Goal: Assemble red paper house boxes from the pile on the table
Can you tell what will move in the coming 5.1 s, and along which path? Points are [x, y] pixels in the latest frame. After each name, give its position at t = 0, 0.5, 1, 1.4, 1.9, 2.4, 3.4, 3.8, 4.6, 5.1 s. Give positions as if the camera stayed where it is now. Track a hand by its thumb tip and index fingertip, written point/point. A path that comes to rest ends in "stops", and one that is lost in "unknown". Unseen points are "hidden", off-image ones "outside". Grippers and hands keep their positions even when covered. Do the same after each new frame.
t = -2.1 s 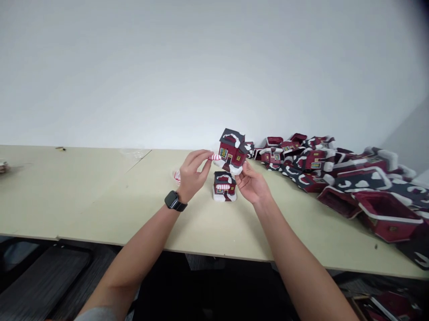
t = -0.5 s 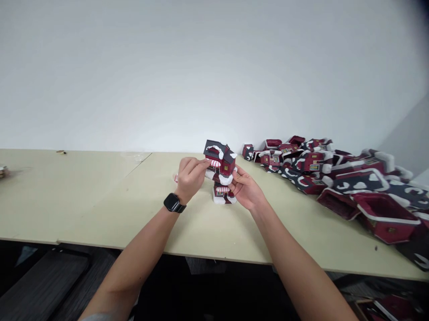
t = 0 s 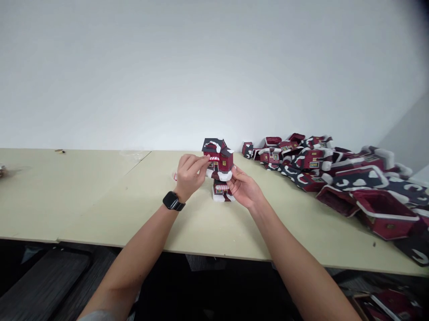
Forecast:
red paper house with snowy dark roof: [217, 159] [218, 160] [217, 161] [217, 160] [217, 159] [217, 159] [220, 171] [219, 172] [171, 202] [174, 203]
red and white striped awning: [212, 158] [213, 160] [211, 158] [211, 157] [212, 156] [212, 157] [216, 169] [217, 173] [169, 203] [172, 205]
left hand: [207, 162]/[211, 159] [211, 162]/[211, 160] [209, 162]/[208, 160] [209, 160]/[208, 159] [208, 160]/[210, 158] [209, 159]/[209, 157] [222, 171]/[220, 162] [224, 170]/[220, 164] [173, 203]/[166, 192] [176, 207]/[166, 194]
right hand: [228, 167]/[229, 163] [230, 166]/[232, 163] [230, 165]/[232, 163] [230, 164]/[230, 162] [230, 164]/[230, 160] [230, 167]/[231, 163] [221, 172]/[224, 164] [220, 173]/[224, 167] [216, 176]/[215, 175] [220, 171]/[220, 174]

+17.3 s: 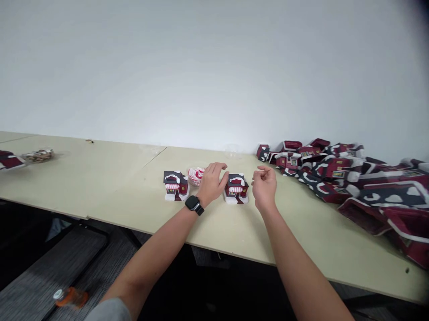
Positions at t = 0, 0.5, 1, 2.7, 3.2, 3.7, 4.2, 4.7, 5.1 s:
left hand: [224, 173]/[228, 172] [220, 170]/[223, 183] [213, 184]/[220, 188] [214, 183]/[217, 188] [233, 186]/[229, 173] [236, 189]/[231, 173] [235, 189]/[231, 175] [233, 186]/[230, 172] [232, 185]/[231, 172]

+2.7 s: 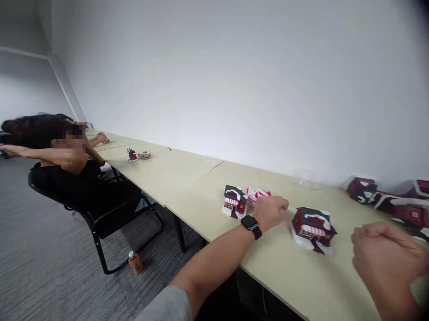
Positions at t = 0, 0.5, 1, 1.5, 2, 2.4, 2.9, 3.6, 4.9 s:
left hand: [279, 208]/[284, 215] [311, 220]/[305, 202] [316, 225]/[308, 202] [314, 225]/[307, 205] [310, 220]/[306, 202] [309, 218]/[308, 201] [305, 209]/[306, 202] [289, 195]/[289, 188] [271, 222]/[266, 226]

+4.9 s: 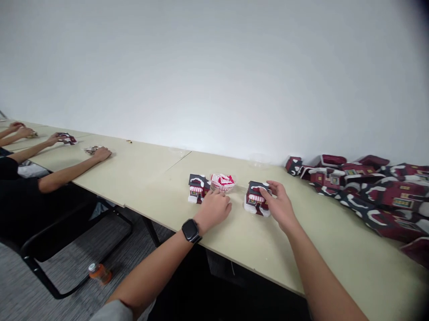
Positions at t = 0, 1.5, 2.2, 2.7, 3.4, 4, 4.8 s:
left hand: [230, 203]/[226, 208] [170, 164]/[168, 170] [219, 167]/[220, 167] [221, 177]/[221, 178] [225, 167]/[223, 167] stops

